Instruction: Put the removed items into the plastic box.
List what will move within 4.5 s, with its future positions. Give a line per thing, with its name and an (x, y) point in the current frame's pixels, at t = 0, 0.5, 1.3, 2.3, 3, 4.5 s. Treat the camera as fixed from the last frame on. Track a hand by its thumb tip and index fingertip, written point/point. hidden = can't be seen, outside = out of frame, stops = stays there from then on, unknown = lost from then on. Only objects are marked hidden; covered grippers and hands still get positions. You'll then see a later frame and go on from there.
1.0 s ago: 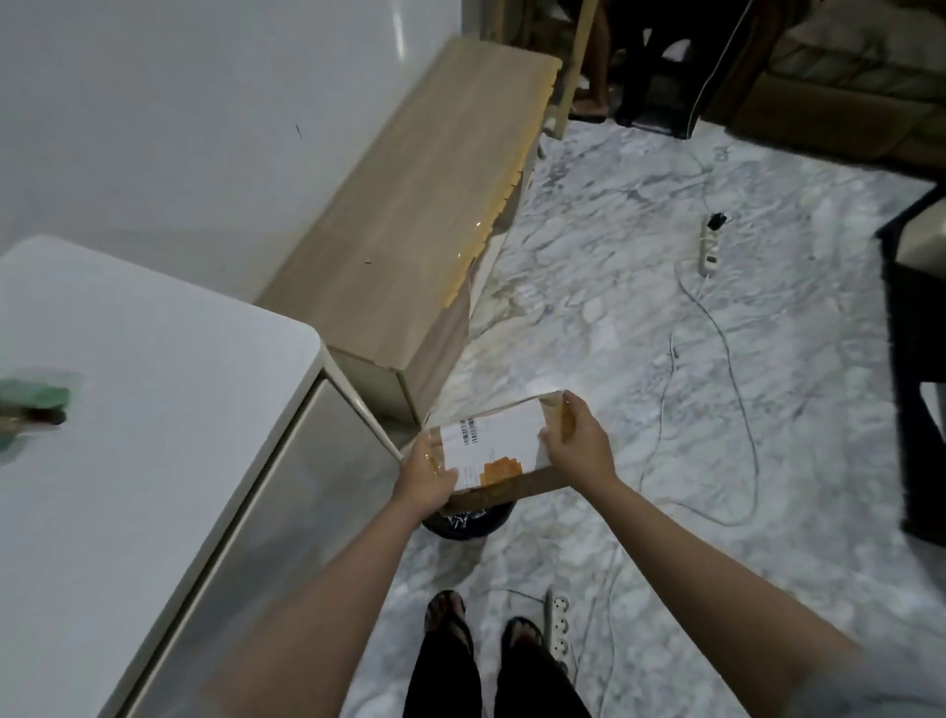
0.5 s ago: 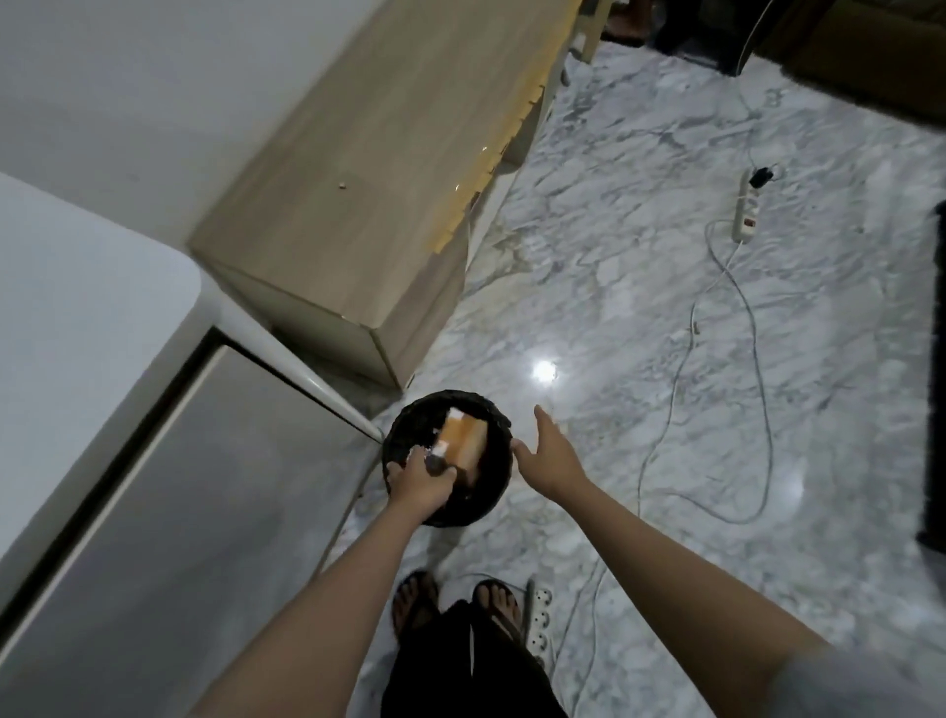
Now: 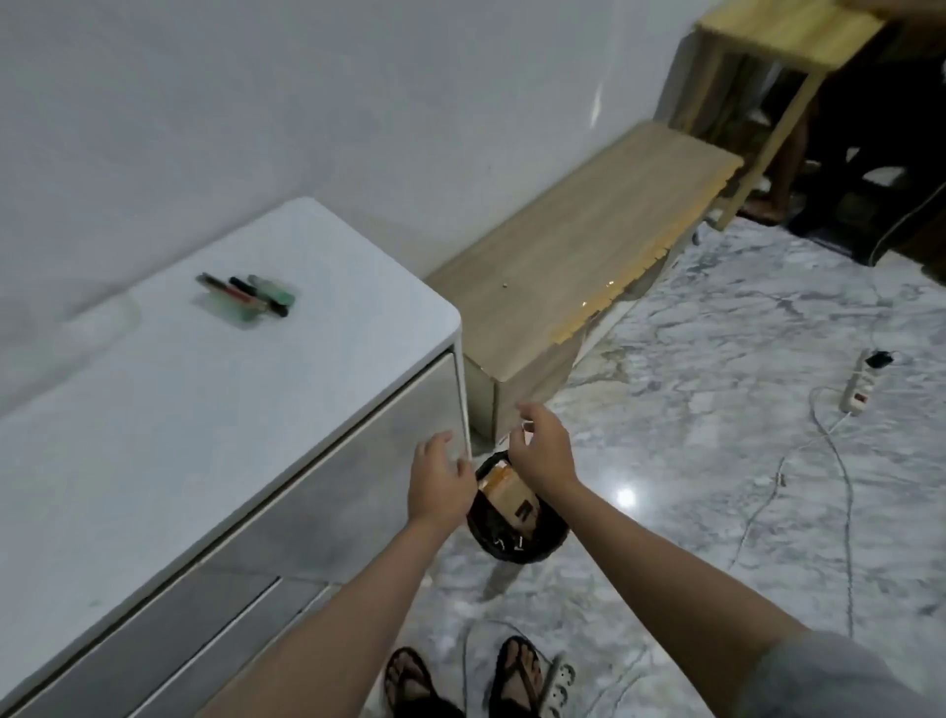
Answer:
tiny scrap of packaging: hidden hidden hidden (190, 523) (527, 453) hidden
left hand: (461, 454)/(451, 434) outside outside (49, 609)/(46, 555) (314, 423)/(282, 388) outside
right hand: (516, 421)/(518, 406) (107, 507)/(96, 484) outside (189, 528)/(165, 529) (528, 462)/(522, 456) (212, 316)/(220, 285)

